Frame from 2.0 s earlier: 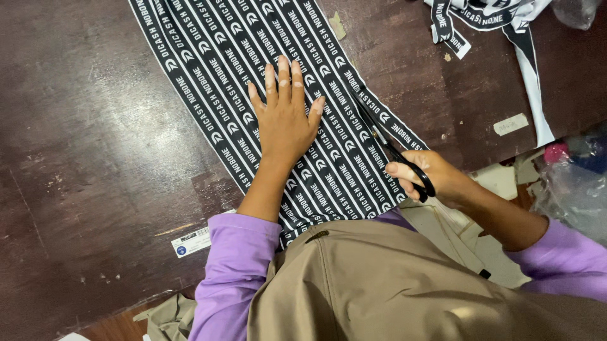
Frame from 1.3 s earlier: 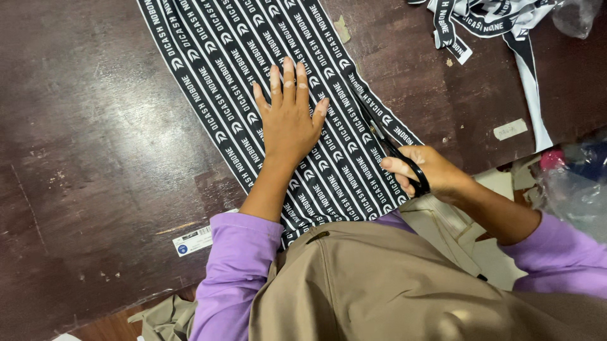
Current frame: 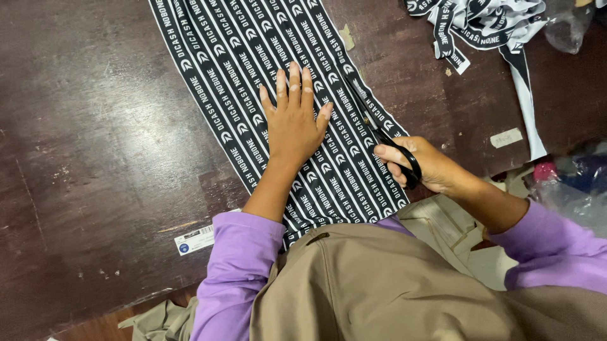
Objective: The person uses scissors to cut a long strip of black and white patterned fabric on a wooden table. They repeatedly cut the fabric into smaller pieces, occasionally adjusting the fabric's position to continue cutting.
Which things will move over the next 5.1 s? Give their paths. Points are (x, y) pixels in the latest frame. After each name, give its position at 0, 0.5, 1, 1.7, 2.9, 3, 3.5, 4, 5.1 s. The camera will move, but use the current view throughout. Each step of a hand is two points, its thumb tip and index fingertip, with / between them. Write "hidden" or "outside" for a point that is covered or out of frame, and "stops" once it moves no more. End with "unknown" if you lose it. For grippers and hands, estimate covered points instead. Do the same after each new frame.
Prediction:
black tailor scissors: (377, 130) (375, 125) (370, 119) (367, 112) (365, 102) (365, 102) (362, 98) (361, 92) (355, 82)
black and white lettered fabric: (283, 114) (281, 111) (282, 112) (280, 104) (279, 97) stops
right hand: (375, 150)/(394, 160) (373, 143)/(381, 156) (368, 135)/(376, 150) (364, 127)/(372, 143) (358, 116)/(367, 132) (357, 115)/(367, 131) (354, 111)/(364, 128) (352, 105)/(363, 122) (344, 96)/(357, 112)

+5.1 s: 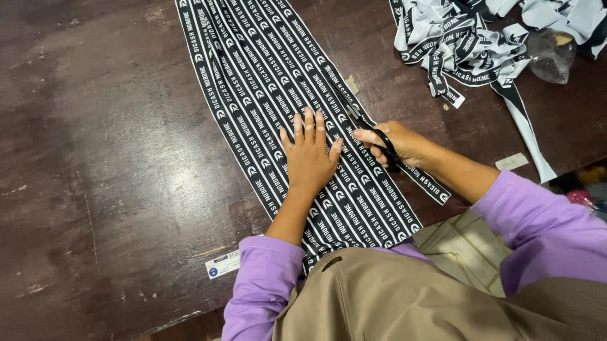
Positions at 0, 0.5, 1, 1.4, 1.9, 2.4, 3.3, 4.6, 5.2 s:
black tailor scissors: (361, 121) (357, 118) (354, 114) (350, 107) (348, 104) (345, 102) (345, 101) (383, 55) (379, 46)
right hand: (352, 133)/(365, 146) (350, 131)/(363, 142) (344, 126)/(358, 138) (342, 117)/(355, 132) (340, 114)/(352, 129) (338, 110)/(350, 125) (335, 111)/(350, 123) (372, 80)/(399, 75) (383, 78)/(396, 64)

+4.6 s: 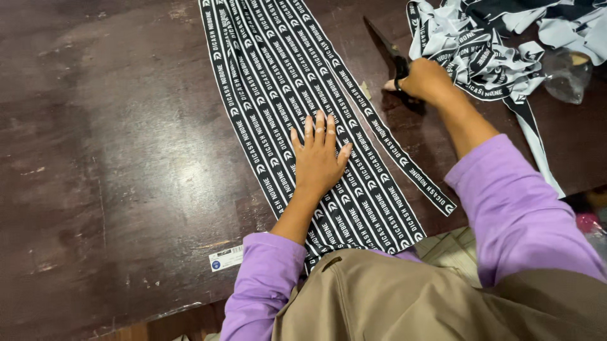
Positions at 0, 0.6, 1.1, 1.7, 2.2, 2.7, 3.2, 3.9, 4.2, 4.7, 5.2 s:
black and white lettered fabric: (308, 137) (307, 138) (301, 137) (336, 153) (325, 144) (314, 145) (306, 148) (300, 140) (293, 138) (299, 137) (299, 151)
left hand: (351, 142)/(331, 115) (347, 141)/(333, 116) (295, 151)/(276, 125) (354, 232)/(340, 196) (323, 183)/(304, 153) (295, 122)/(275, 99) (263, 143)/(238, 124) (257, 127)/(240, 106) (282, 132)/(263, 107) (255, 102)/(228, 82) (287, 66)/(282, 55)
right hand: (385, 88)/(413, 84) (396, 86)/(410, 74) (348, 179)/(339, 149) (402, 239)/(397, 215) (338, 182)/(331, 149) (346, 213)/(336, 190) (328, 152)/(320, 123) (353, 141)/(358, 124) (322, 169)/(324, 133) (341, 184)/(341, 147) (400, 193)/(404, 158)

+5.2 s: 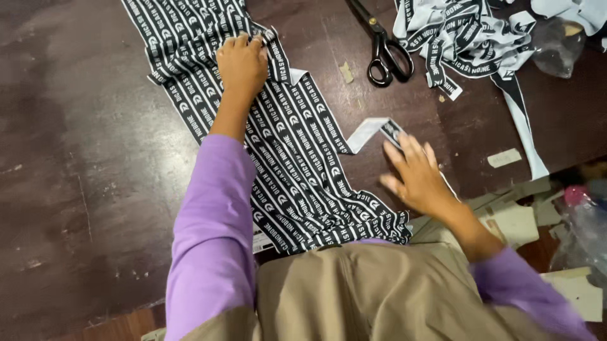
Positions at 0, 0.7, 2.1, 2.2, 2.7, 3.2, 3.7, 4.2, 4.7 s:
black tailor scissors: (378, 34) (378, 34) (378, 34) (378, 34) (382, 43) (424, 100) (461, 189) (459, 195) (446, 183)
black and white lettered fabric: (283, 137) (316, 120) (317, 119) (316, 121) (323, 127) (326, 124) (319, 120) stops
left hand: (264, 49)/(258, 36) outside (286, 60)/(274, 34) (279, 61)/(264, 37) (342, 70)/(330, 44) (340, 67)/(323, 40) (368, 112)/(354, 84) (367, 122)/(346, 94) (368, 123)/(347, 94)
right hand: (383, 177)/(387, 142) (451, 207)/(448, 193) (371, 226)/(376, 181) (372, 239)/(380, 188) (386, 76)/(400, 52) (437, 125)/(442, 109) (463, 206)/(463, 209) (463, 215)/(453, 215) (446, 200)/(454, 205)

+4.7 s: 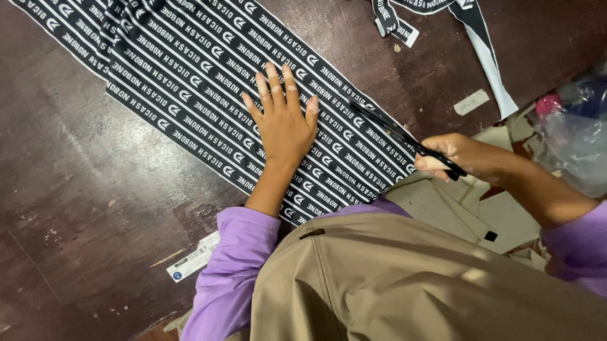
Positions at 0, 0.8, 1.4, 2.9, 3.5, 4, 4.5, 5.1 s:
black tailor scissors: (413, 144) (401, 138) (394, 135) (377, 122) (367, 115) (361, 107) (356, 100) (349, 97)
right hand: (414, 165)/(422, 168) (401, 162)/(415, 163) (392, 157)/(410, 166) (371, 140)/(395, 150) (365, 132)/(388, 144) (359, 124)/(379, 134) (353, 117)/(367, 125) (347, 115)/(362, 122)

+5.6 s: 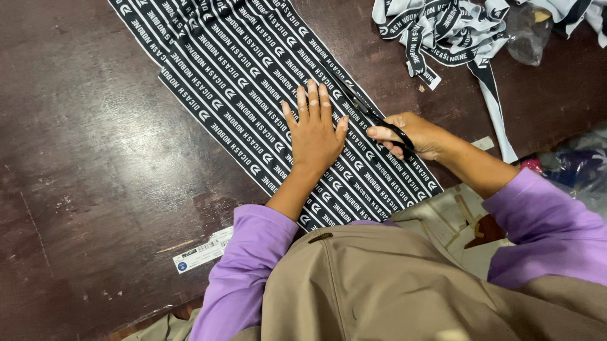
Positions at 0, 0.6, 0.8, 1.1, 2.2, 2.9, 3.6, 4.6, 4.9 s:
black tailor scissors: (372, 117) (366, 110) (362, 105) (357, 100) (355, 94) (352, 92) (349, 86) (344, 81) (341, 82)
right hand: (368, 132)/(380, 141) (361, 126)/(373, 135) (359, 118)/(370, 130) (355, 115)/(366, 125) (351, 109)/(363, 119) (349, 109)/(361, 116) (345, 101)/(358, 112) (341, 92)/(355, 105) (339, 96)/(354, 106)

